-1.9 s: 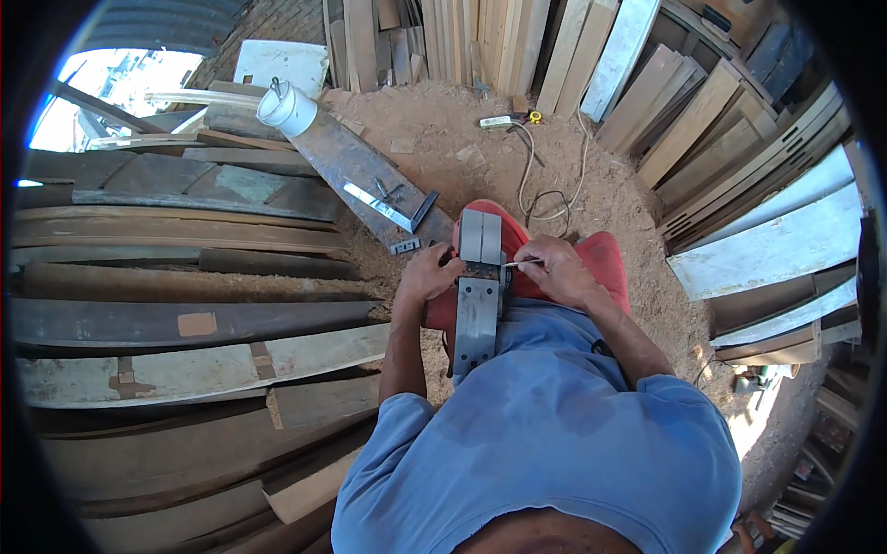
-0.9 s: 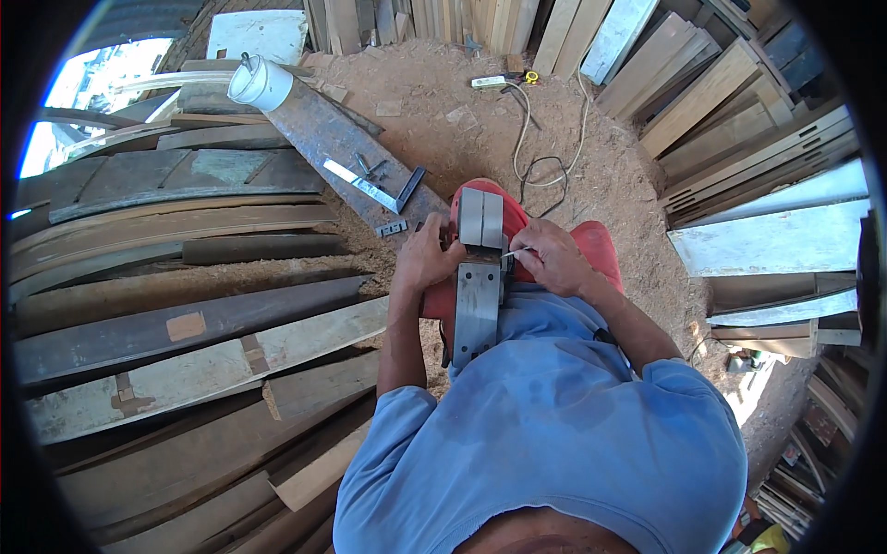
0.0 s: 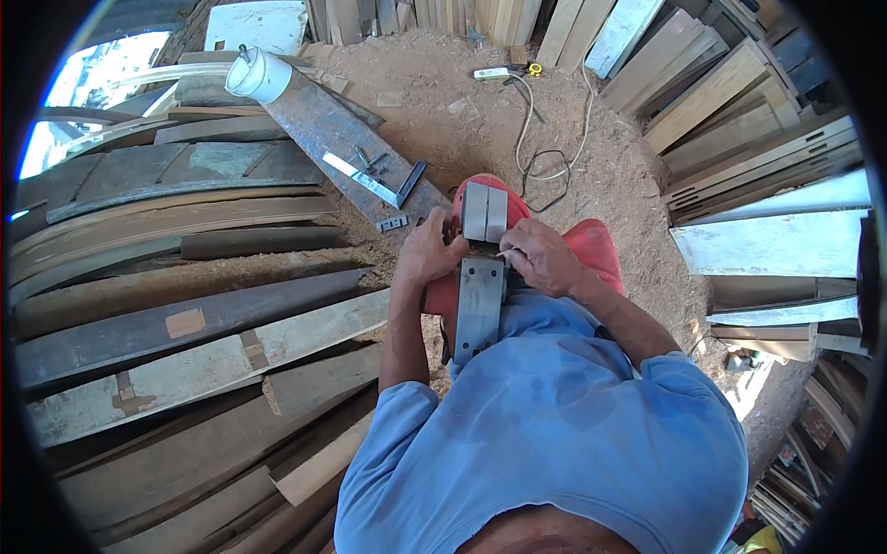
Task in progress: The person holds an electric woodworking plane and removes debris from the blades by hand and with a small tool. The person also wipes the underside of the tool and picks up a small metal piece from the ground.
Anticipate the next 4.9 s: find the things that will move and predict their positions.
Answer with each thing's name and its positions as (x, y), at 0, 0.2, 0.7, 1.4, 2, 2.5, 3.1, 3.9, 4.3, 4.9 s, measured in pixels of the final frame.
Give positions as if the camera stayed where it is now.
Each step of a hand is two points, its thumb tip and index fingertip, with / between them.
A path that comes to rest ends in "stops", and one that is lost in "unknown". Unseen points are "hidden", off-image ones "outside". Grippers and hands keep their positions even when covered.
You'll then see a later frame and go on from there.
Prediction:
thin pale scraping tool: (507, 252) (483, 249) (486, 249) (484, 271) (510, 244) (510, 250) (471, 247) (505, 251) (505, 251) (472, 251)
left hand: (462, 239)/(449, 226) (462, 239)/(449, 224) (463, 239)/(450, 223) (447, 251)/(449, 204) (458, 256)/(456, 219) (455, 257)/(455, 220) (457, 258)/(456, 216) (437, 258)/(442, 214) (440, 252)/(443, 212) (439, 246)/(442, 209)
right hand: (508, 256)/(507, 251) (487, 253)/(487, 247) (492, 254)/(491, 248) (489, 273)/(491, 260) (517, 244)/(518, 239) (514, 251)/(513, 247) (474, 248)/(475, 244) (507, 252)/(510, 247) (507, 249)/(509, 247) (475, 252)/(477, 249)

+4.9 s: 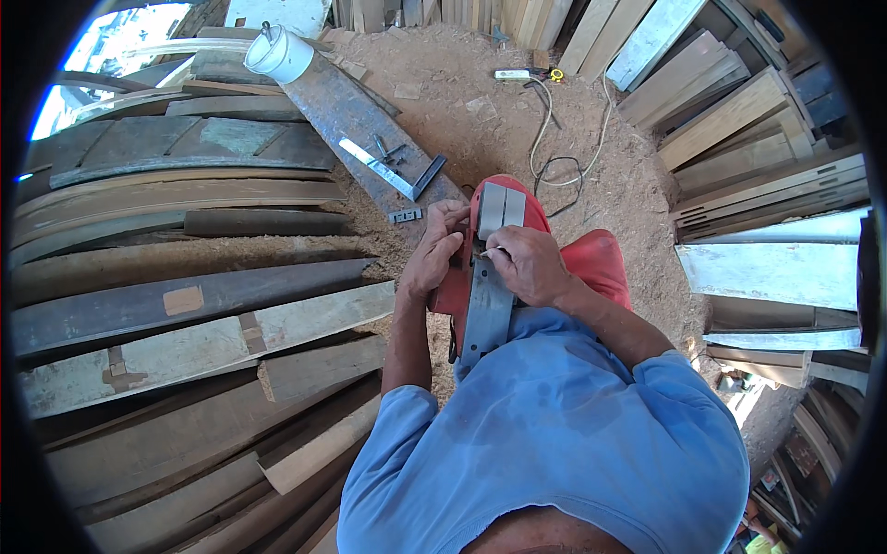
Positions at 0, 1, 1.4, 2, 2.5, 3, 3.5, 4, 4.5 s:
thin pale scraping tool: (491, 251) (506, 264) (534, 243) (522, 263) (515, 252) (502, 254) (509, 235) (496, 268) (491, 261)
left hand: (457, 243)/(461, 206) (473, 253)/(474, 209) (476, 237)/(471, 200) (451, 220)/(452, 203) (452, 219)/(455, 202) (452, 218)/(455, 202) (443, 217)/(449, 200) (479, 244)/(467, 198) (474, 252)/(477, 205)
right hand: (493, 253)/(495, 250) (508, 266)/(507, 256) (537, 248)/(537, 240) (525, 271)/(526, 265) (518, 253)/(516, 253) (501, 255)/(502, 251) (508, 239)/(504, 236) (501, 269)/(503, 257) (499, 258)/(499, 256)

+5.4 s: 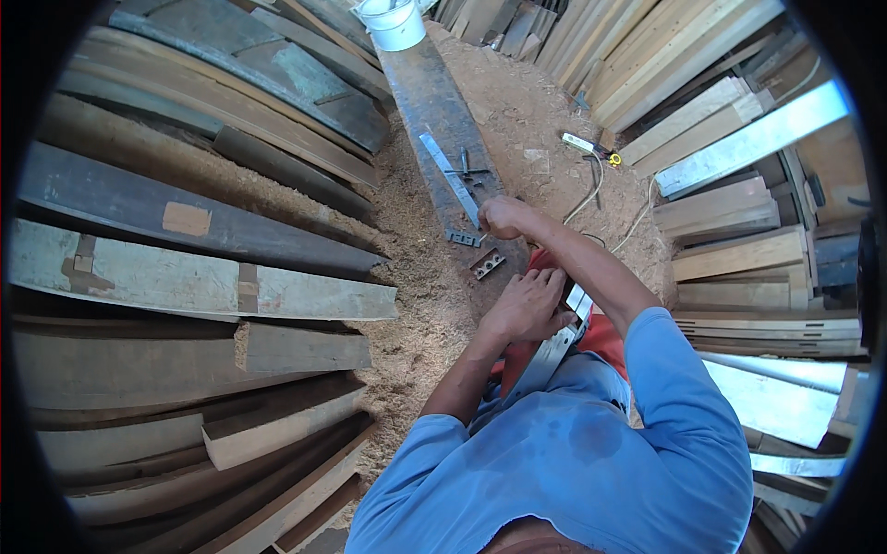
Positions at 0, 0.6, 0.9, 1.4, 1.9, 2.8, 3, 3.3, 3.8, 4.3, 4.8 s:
red electric planer: (552, 337) (550, 328) (547, 330) (541, 323) (543, 326) (542, 321) (541, 323) (539, 318) (535, 316) (542, 321) (549, 325)
T-handle socket wrench: (470, 168) (470, 168) (470, 168) (459, 169) (501, 202) (606, 298) (593, 308) (587, 294) (608, 308) (588, 325) (584, 315)
left hand: (571, 316)/(557, 278) (569, 318)/(562, 262) (564, 319)/(557, 278) (563, 312)/(557, 268) (560, 313)/(555, 269) (537, 266)/(536, 250) (545, 270)/(542, 250) (543, 298)/(554, 251) (537, 285)/(535, 245) (543, 290)/(548, 252) (556, 302)/(566, 257)
right hand: (491, 230)/(487, 231) (500, 196)/(491, 191) (467, 175)/(462, 173) (469, 167)/(468, 165) (480, 157)/(489, 147) (576, 310)/(592, 296) (558, 328)/(581, 302) (555, 306)/(575, 286) (601, 307)/(594, 296) (585, 323)/(573, 316) (572, 314)/(571, 313)

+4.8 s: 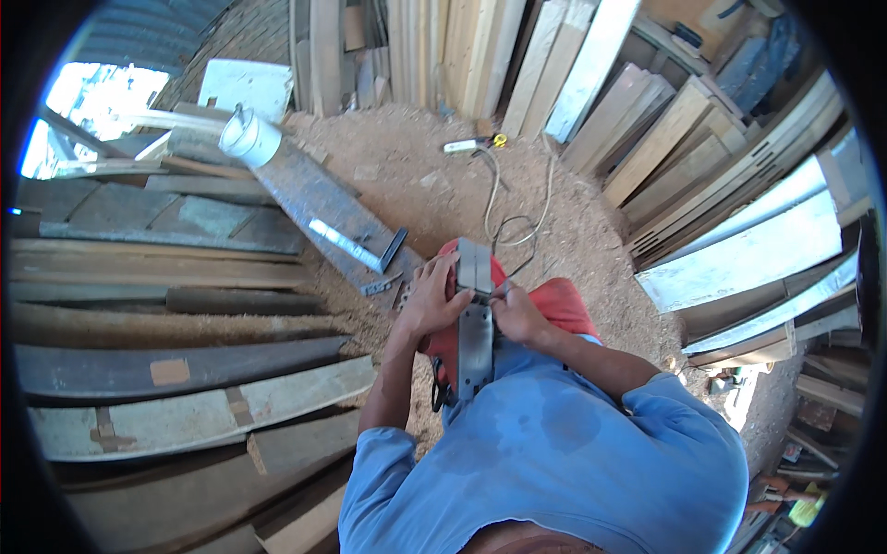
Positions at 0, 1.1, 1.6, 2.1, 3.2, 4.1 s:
left hand: (466, 296)/(453, 254) (514, 274)/(507, 270) (512, 267)/(503, 266) (487, 240)/(487, 239) (451, 295)/(435, 259) (462, 292)/(462, 246)

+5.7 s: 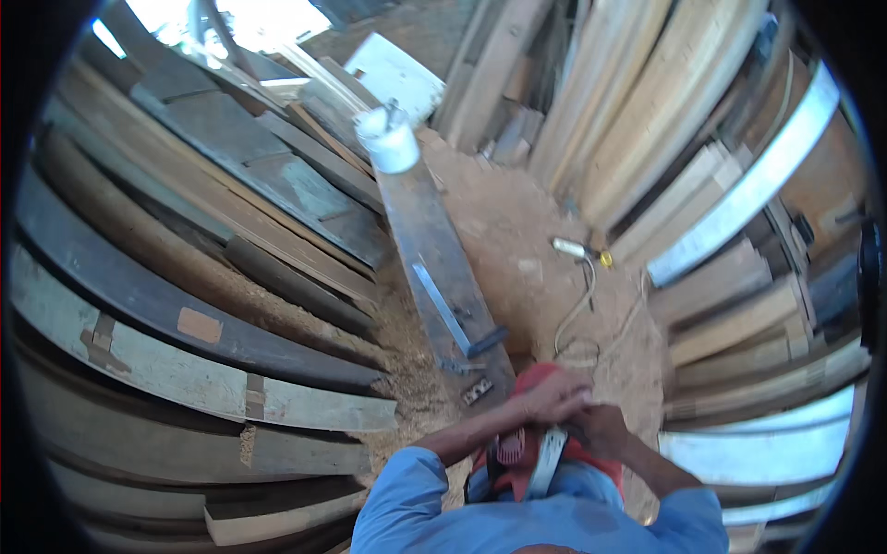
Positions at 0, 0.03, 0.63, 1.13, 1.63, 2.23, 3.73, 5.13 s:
left hand: (585, 403)/(578, 399) (580, 395)/(574, 390) (532, 411)/(518, 396) (532, 415)/(522, 395) (533, 407)/(540, 383) (536, 400)/(550, 379) (591, 394)/(584, 394) (527, 415)/(527, 389)

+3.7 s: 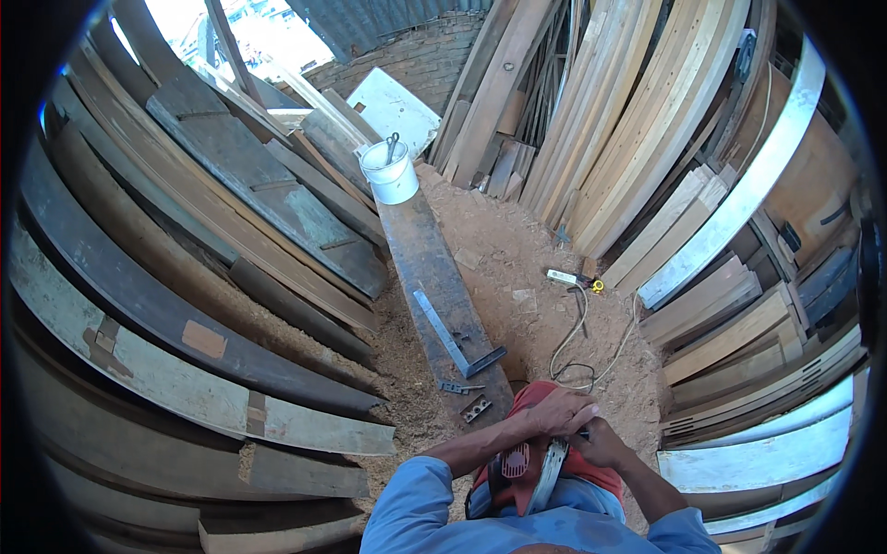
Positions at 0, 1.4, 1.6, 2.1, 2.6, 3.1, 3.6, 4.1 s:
small flat metal blade plate: (455, 388) (455, 388) (455, 388) (455, 388) (455, 388) (453, 386) (431, 342) (445, 350)
left hand: (592, 408)/(585, 410) (530, 431)/(530, 406) (530, 429)/(530, 404) (530, 430)/(530, 405) (550, 427)/(540, 377) (473, 392)/(482, 384) (448, 355)/(446, 348) (445, 357)/(440, 340)
right hand: (568, 435)/(567, 427) (565, 437)/(557, 436) (560, 454)/(555, 435) (561, 443)/(549, 438) (562, 419)/(563, 390) (495, 460)/(498, 434) unknown

